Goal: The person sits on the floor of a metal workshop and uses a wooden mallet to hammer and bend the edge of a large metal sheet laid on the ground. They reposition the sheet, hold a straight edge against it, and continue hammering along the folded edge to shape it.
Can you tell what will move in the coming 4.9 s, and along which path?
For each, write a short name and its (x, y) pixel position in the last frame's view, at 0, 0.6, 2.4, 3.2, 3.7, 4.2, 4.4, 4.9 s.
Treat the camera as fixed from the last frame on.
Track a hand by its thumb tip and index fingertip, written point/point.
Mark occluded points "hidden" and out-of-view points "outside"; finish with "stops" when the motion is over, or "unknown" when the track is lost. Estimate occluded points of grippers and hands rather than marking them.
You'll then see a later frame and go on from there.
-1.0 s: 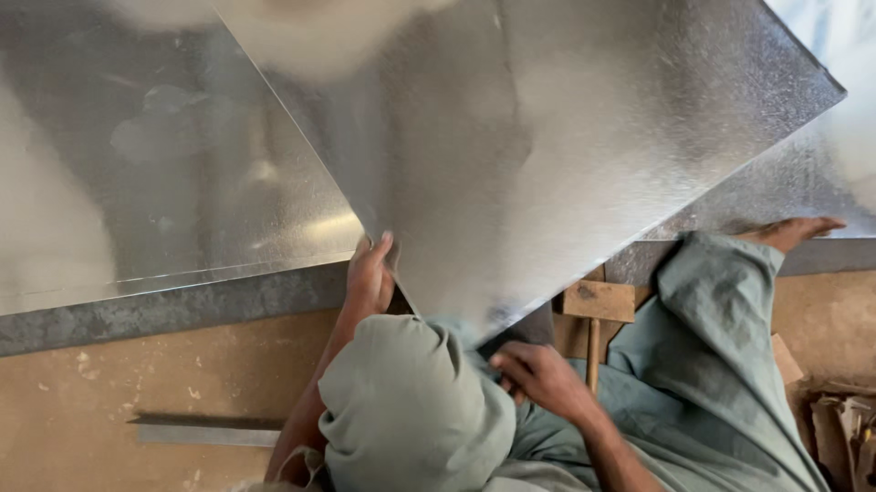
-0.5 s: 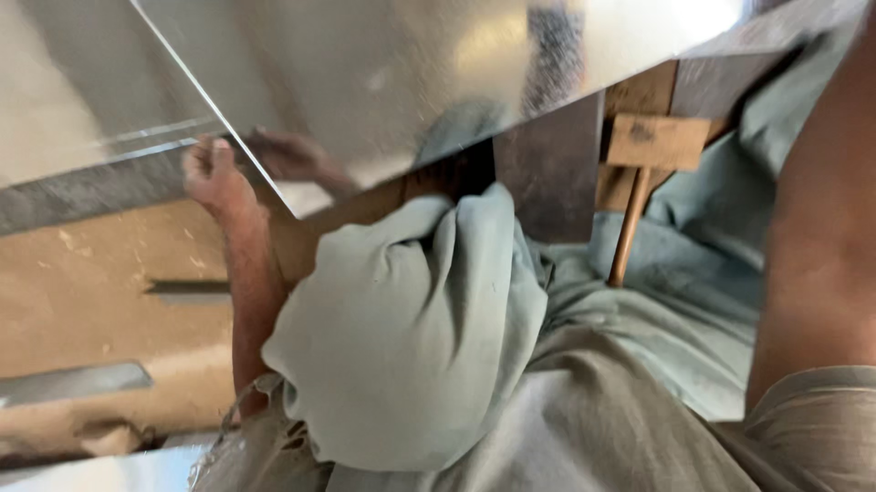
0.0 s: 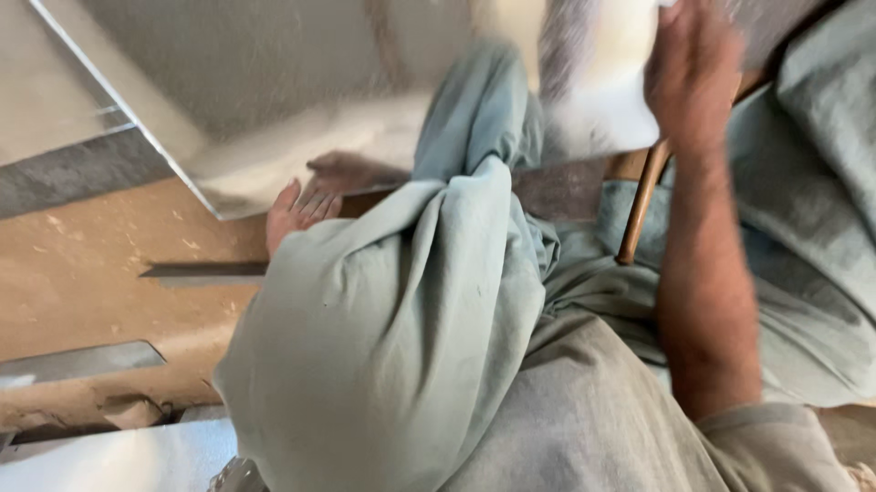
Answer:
large metal sheet with folded edge: (342, 75) outside hidden hidden outside outside outside outside
wooden mallet: (649, 184) (649, 184) (747, 163) (851, 280) hidden outside outside outside
left hand: (285, 178)/(317, 179) (239, 180)/(252, 188) unknown
right hand: (649, 32)/(647, 33) (599, 4)/outside (653, 239)/(638, 231) (666, 257)/(651, 247) outside outside outside (765, 51)/(723, 71)

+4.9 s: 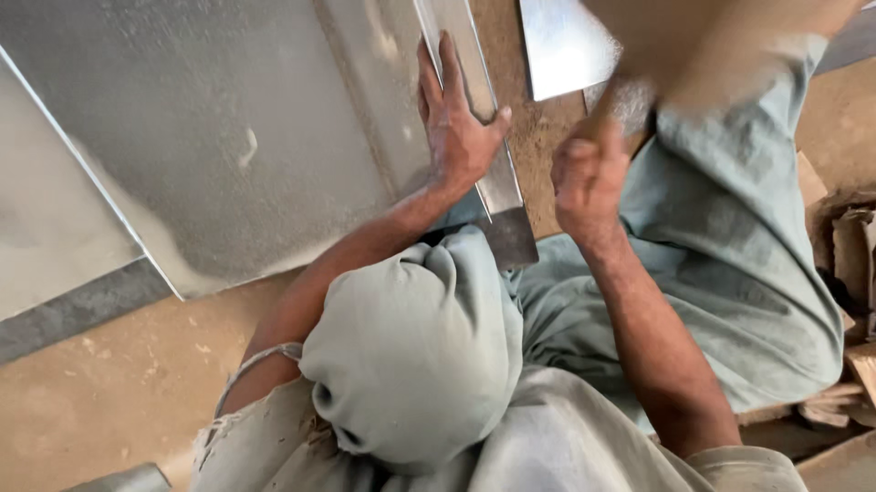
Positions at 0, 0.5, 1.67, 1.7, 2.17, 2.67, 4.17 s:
large metal sheet with folded edge: (239, 102) (234, 89) (277, 144) (274, 138) (216, 73) outside outside
wooden mallet: (671, 55) (604, 36) (623, 224) (559, 193) outside outside outside
left hand: (507, 109)/(438, 32) (508, 105)/(433, 36) (466, 100)/(436, 59) (467, 101)/(436, 59) (447, 87)/(403, 17) outside outside
right hand: (587, 120)/(576, 137) (592, 156)/(579, 170) (592, 270)/(601, 267) (571, 262)/(589, 265) (510, 96)/(508, 123) (476, 85)/(483, 95) outside

